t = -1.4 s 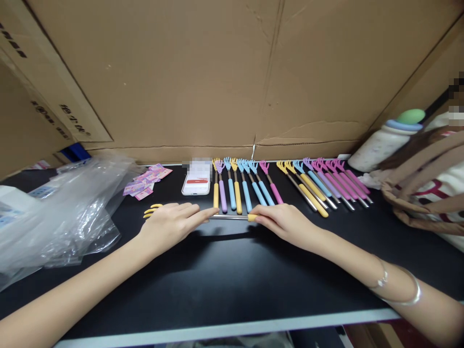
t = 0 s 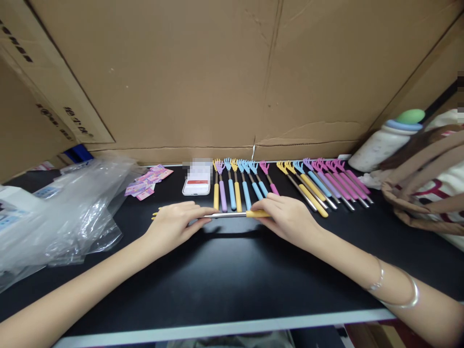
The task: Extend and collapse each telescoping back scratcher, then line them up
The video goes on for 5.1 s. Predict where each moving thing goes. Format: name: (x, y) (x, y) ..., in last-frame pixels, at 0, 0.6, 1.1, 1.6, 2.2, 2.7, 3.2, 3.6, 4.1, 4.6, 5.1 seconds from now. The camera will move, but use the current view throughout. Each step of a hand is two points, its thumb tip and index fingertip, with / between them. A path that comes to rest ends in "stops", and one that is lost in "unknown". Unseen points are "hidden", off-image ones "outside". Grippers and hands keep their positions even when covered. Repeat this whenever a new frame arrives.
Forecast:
yellow telescoping back scratcher: (226, 215) (225, 217) (225, 221) (225, 218) (224, 217) (225, 225) (225, 225) (225, 223) (227, 213) (224, 207) (227, 210)
left hand: (209, 218)/(215, 213) (206, 216)/(218, 207) (210, 221)/(211, 216) (211, 221)/(213, 216) (209, 218)/(217, 208) (210, 222)/(219, 213) (213, 226)/(216, 225) (211, 224)/(214, 221) (196, 214)/(192, 217) (191, 209)/(185, 208) (194, 209)/(189, 210)
right hand: (255, 214)/(255, 211) (254, 219)/(254, 220) (252, 223)/(250, 226) (254, 219)/(249, 214) (254, 220)/(253, 217) (250, 227)/(252, 238) (250, 227)/(258, 227) (252, 223)/(254, 219) (268, 210)/(264, 209) stops

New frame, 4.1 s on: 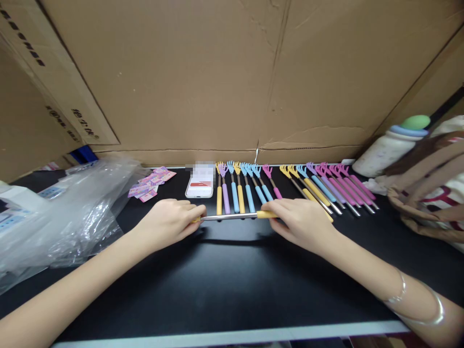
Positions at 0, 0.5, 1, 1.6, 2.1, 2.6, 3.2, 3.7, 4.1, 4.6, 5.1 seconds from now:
yellow telescoping back scratcher: (231, 217) (228, 211) (231, 214) (228, 219) (230, 218) (230, 219) (231, 208) (230, 207) (232, 216) (234, 220) (235, 223)
left hand: (199, 218)/(195, 221) (195, 213)/(188, 211) (198, 213)/(192, 213) (197, 216)/(188, 217) (200, 222)/(191, 225) (203, 227)/(193, 235) (201, 208)/(200, 210) (197, 204)/(202, 199) (199, 209)/(207, 203) (206, 221)/(208, 223) (209, 226)/(202, 237)
right hand: (272, 215)/(268, 214) (271, 217)/(274, 215) (271, 216)/(271, 215) (266, 225)/(270, 228) (265, 219)/(269, 217) (266, 210)/(266, 212) (263, 210)/(269, 206) (262, 214)/(262, 213) (265, 226)/(268, 235) (266, 220)/(273, 220) (267, 219)/(280, 219)

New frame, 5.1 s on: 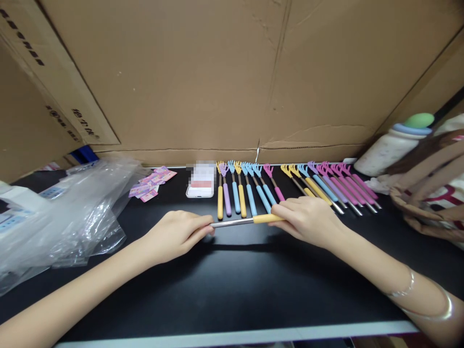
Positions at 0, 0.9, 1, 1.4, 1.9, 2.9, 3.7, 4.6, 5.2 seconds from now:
yellow telescoping back scratcher: (236, 222) (231, 222) (232, 221) (235, 219) (235, 220) (234, 212) (233, 219) stops
left hand: (210, 226)/(203, 236) (203, 216)/(203, 211) (206, 217)/(205, 211) (210, 221)/(212, 218) (210, 224)/(213, 223) (204, 215)/(203, 214) (203, 214)/(204, 214) (211, 224)/(207, 223) (211, 222)/(207, 219)
right hand: (268, 219)/(282, 219) (258, 231)/(269, 235) (258, 228)/(269, 230) (263, 220)/(277, 221) (264, 220)/(274, 218) (272, 211)/(274, 210) (261, 222)/(266, 225) (261, 223)/(267, 220) (264, 219)/(269, 215)

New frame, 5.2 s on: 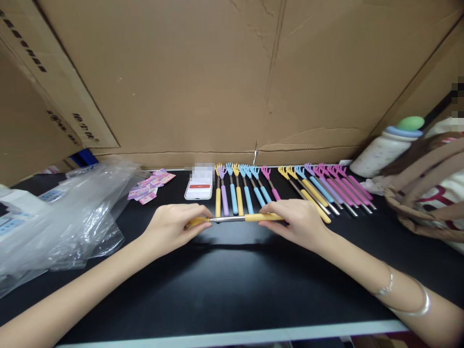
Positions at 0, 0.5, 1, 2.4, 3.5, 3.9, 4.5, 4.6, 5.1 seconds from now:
yellow telescoping back scratcher: (233, 219) (239, 206) (239, 207) (235, 221) (236, 224) (233, 220) (231, 212) (231, 212) (231, 216)
left hand: (208, 223)/(205, 221) (200, 204)/(202, 206) (196, 200)/(200, 208) (202, 216)/(203, 215) (209, 219)/(208, 221) (206, 213)/(206, 217) (201, 208)/(202, 210) (201, 207)/(201, 211) (199, 215)/(199, 215)
right hand: (260, 220)/(265, 216) (266, 210)/(270, 205) (264, 212)/(268, 208) (258, 221)/(260, 228) (255, 226)/(259, 227) (256, 223)/(256, 221) (263, 206)/(263, 211) stops

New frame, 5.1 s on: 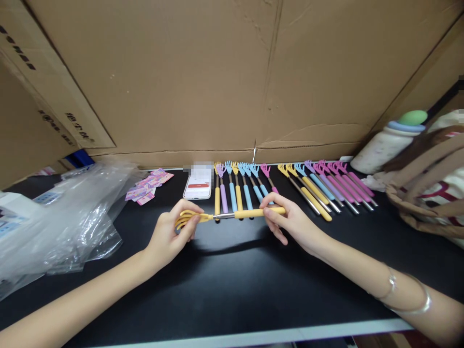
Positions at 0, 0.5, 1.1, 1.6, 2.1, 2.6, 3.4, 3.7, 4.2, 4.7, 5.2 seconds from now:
right hand: (262, 208)/(265, 211) (264, 205)/(267, 209) (261, 207)/(266, 216) (262, 207)/(267, 214) (261, 208)/(267, 215) (261, 210)/(266, 215) (264, 215)/(266, 214) (264, 216)/(269, 215) (262, 215)/(268, 218) (257, 215)/(264, 227) (259, 215)/(261, 221)

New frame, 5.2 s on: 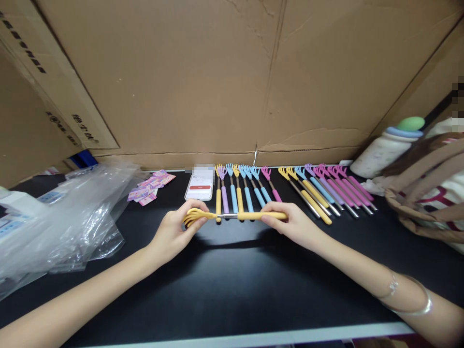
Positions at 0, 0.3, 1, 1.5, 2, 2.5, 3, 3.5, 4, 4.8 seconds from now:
yellow telescoping back scratcher: (235, 216) (236, 215) (237, 217) (238, 222) (238, 220) (260, 186) (241, 214) (239, 237) (242, 240) (242, 240)
left hand: (205, 217)/(204, 215) (208, 217)/(205, 215) (211, 217)/(206, 215) (214, 222)/(210, 218) (210, 216)/(207, 206) (209, 222)/(215, 212) (203, 215)/(204, 215) (214, 245)/(216, 232) (207, 251)/(211, 236) (208, 245)/(212, 235)
right hand: (260, 217)/(262, 223) (261, 219)/(263, 221) (264, 219)/(268, 217) (259, 228)/(259, 224) (256, 226)/(255, 223) (275, 197)/(275, 195) (262, 224)/(259, 222) (259, 239)/(256, 238) (277, 244)/(281, 242) (277, 245)/(281, 242)

